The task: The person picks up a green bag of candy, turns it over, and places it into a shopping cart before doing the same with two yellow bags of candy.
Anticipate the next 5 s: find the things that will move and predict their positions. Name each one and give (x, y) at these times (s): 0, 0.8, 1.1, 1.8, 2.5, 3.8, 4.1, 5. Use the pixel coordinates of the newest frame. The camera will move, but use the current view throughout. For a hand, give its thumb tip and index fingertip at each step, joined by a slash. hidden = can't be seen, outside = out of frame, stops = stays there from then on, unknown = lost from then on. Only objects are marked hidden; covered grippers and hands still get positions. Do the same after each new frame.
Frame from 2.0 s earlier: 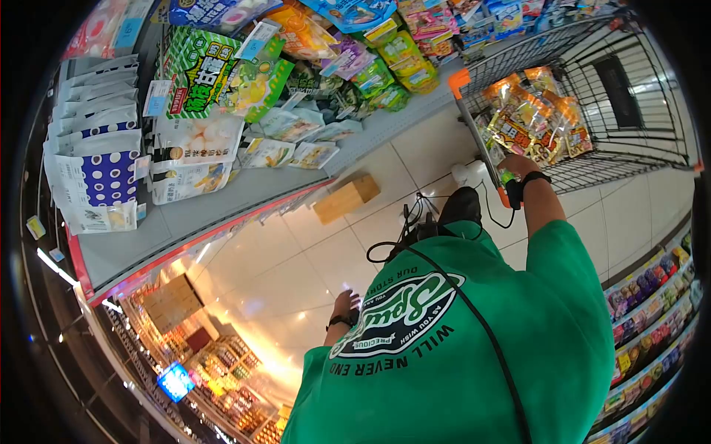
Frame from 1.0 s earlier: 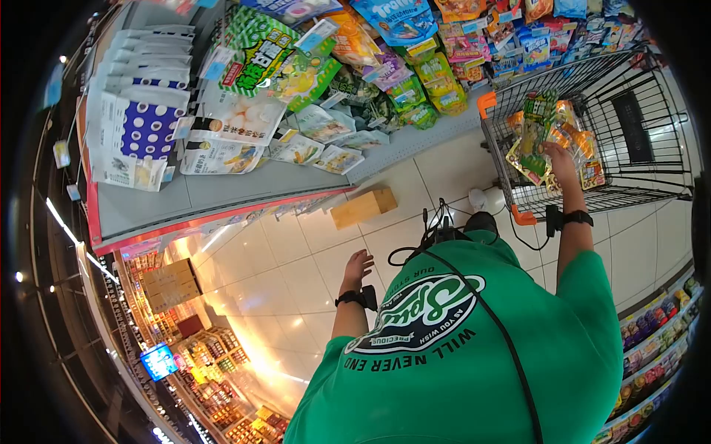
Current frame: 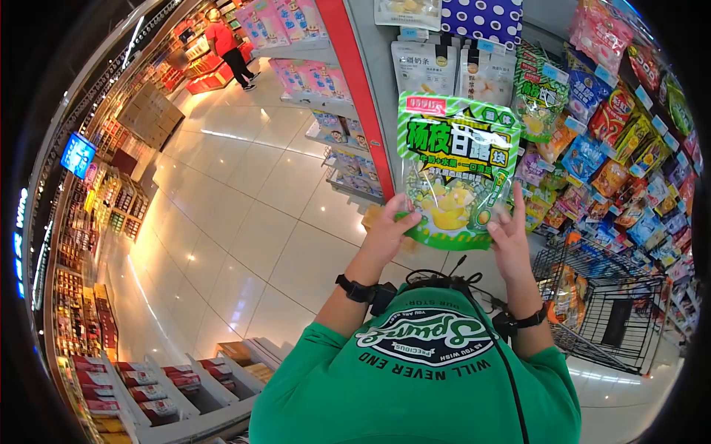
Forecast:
green candy bag: (457, 171) (496, 179) (521, 156) (540, 117) (534, 120) (532, 112) (539, 108) (534, 102)
left hand: (417, 213)/(418, 196) (456, 200)/(458, 192) (490, 173)/(492, 168) (521, 122)/(522, 123) (514, 135)/(516, 132) (509, 119)/(499, 111) (543, 126)/(545, 108) (535, 124)/(539, 114)
right hand: (492, 225)/(514, 190) (498, 223)/(491, 216) (525, 197)/(518, 192) (549, 146)/(542, 147) (548, 150)/(540, 150) (546, 131)/(543, 139) stops

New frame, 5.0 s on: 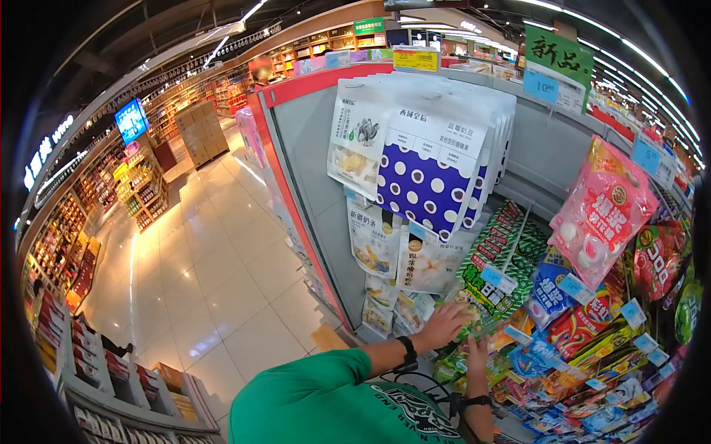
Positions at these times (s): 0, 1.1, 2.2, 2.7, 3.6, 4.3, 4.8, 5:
left hand: (462, 325)/(471, 316) (457, 352)/(470, 342) (362, 335)/(356, 336) (307, 351)/(306, 351) (324, 329)/(326, 331) (365, 349)/(365, 349) (315, 381)/(310, 380) (299, 389)/(295, 387)
right hand: (472, 335)/(475, 334) outside outside outside outside outside outside outside

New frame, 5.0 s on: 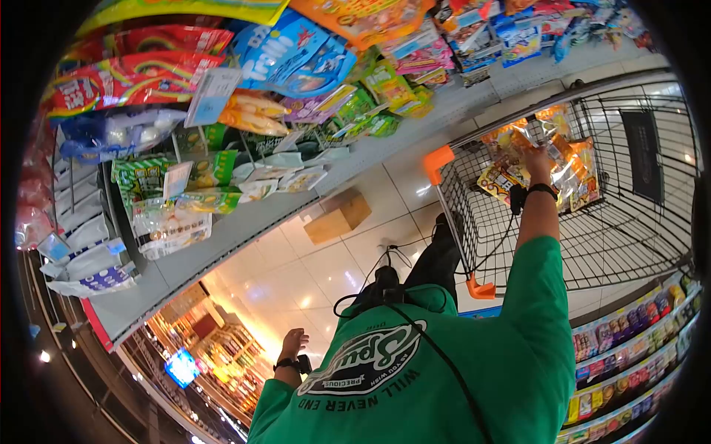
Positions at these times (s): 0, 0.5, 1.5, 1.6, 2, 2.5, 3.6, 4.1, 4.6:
yellow and orange candy bag: (513, 144) (503, 184) (241, 410) (237, 407) (238, 431) (235, 432) (232, 431) (237, 438) (246, 442)
left hand: (301, 332)/(304, 330) (325, 332)/(328, 329) (260, 424)/(250, 409) (259, 429)/(246, 414) outside/(245, 437) (250, 442)/(242, 437) stops
right hand: (525, 146)/(539, 144) (516, 192)/(520, 181) (283, 425)/(278, 425) (290, 416)/(281, 416) outside/(270, 441) outside/(270, 432) (272, 442)/(263, 434) outside/(270, 442) outside

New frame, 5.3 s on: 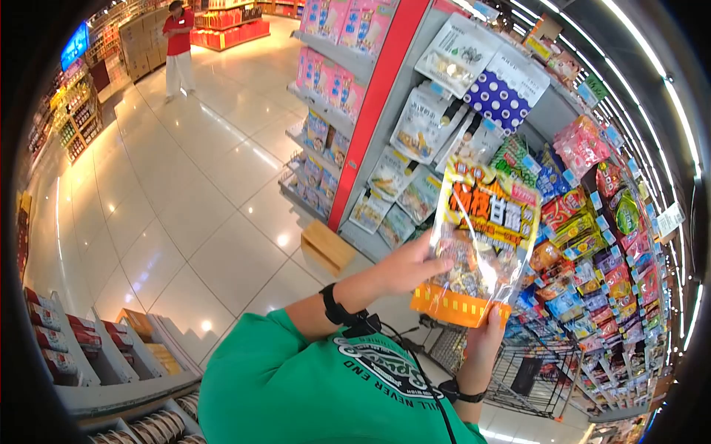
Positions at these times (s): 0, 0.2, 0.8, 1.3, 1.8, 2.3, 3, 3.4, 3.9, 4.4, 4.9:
yellow and orange candy bag: (478, 242) (486, 263) (529, 337) (488, 340) (468, 340) (460, 340) stops
yellow and orange candy bag: hidden hidden hidden (476, 335) (476, 335) (476, 335) (499, 346) (518, 340) (458, 326) (456, 290) (472, 247)
left hand: (450, 260)/(454, 230) (461, 275)/(465, 254) (415, 269)/(413, 266) (369, 345)/(359, 343) (386, 342)/(376, 341) (410, 332)/(400, 332) (409, 327)/(401, 325) (428, 314)/(427, 305) (449, 335)/(463, 322) (437, 291)/(446, 281) (441, 336)/(440, 302)
right hand: (496, 313)/(496, 298) (505, 313)/(499, 302) (521, 357)/(514, 357) (483, 347)/(477, 349) (470, 347)/(471, 352) (476, 352)/(480, 355) (508, 346)/(504, 351) (541, 336)/(536, 335) (509, 325)/(502, 323) (474, 342)/(471, 326) (497, 324)/(483, 321)

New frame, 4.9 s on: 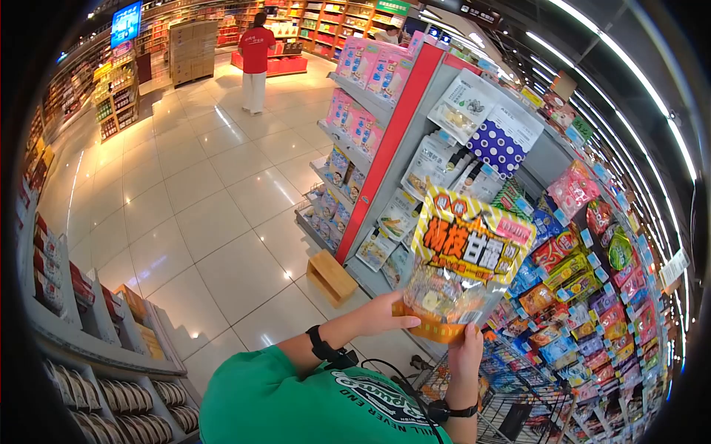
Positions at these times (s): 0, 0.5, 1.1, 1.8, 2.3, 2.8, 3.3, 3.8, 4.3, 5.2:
yellow and orange candy bag: (458, 264) (443, 239) (473, 249) (486, 257) (471, 312) (511, 405) (445, 382) stops
yellow and orange candy bag: (469, 400) (469, 400) (469, 400) (469, 400) (469, 400) (469, 400) (469, 400) (466, 399) (460, 399) (506, 400)
left hand: (417, 322)/(421, 295) (406, 315)/(409, 290) (419, 325)/(422, 297) (435, 319)/(441, 297) (448, 343)/(451, 335) (328, 325)/(327, 329) (380, 372)/(372, 371) (392, 394)/(381, 393) (400, 380)/(390, 381) (512, 373)/(517, 356)
right hand: (474, 324)/(461, 321) (467, 338)/(452, 323) (477, 353)/(471, 332) (488, 356)/(485, 334) (498, 354)/(491, 345) (513, 413)/(506, 411) (466, 400)/(462, 406) (463, 408)/(456, 414) (455, 407)/(452, 409) (532, 394)/(536, 394)

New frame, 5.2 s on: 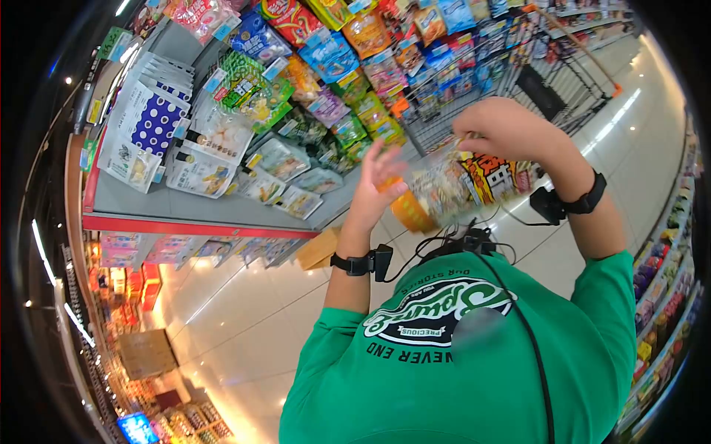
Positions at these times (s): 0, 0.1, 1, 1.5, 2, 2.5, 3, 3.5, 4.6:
yellow and orange candy bag: (461, 186) (470, 213) (594, 151) (612, 140) (577, 127) (537, 110) (470, 152) (452, 164) (452, 164)
left hand: (405, 182)/(390, 145) (419, 219)/(420, 190) (604, 233)/(594, 195) (630, 215)/(617, 187) (517, 198)/(503, 178) (406, 261)/(401, 258) (421, 322)/(414, 320) (452, 276)/(447, 281) (497, 294)/(496, 299)
right hand: (469, 147)/(476, 137) (473, 168)/(480, 157) (647, 249)/(629, 203) (665, 236)/(652, 199) (609, 171)/(597, 168) (555, 130)/(550, 131) (479, 138)/(481, 145) (497, 159)/(499, 158) (488, 157)/(483, 155)

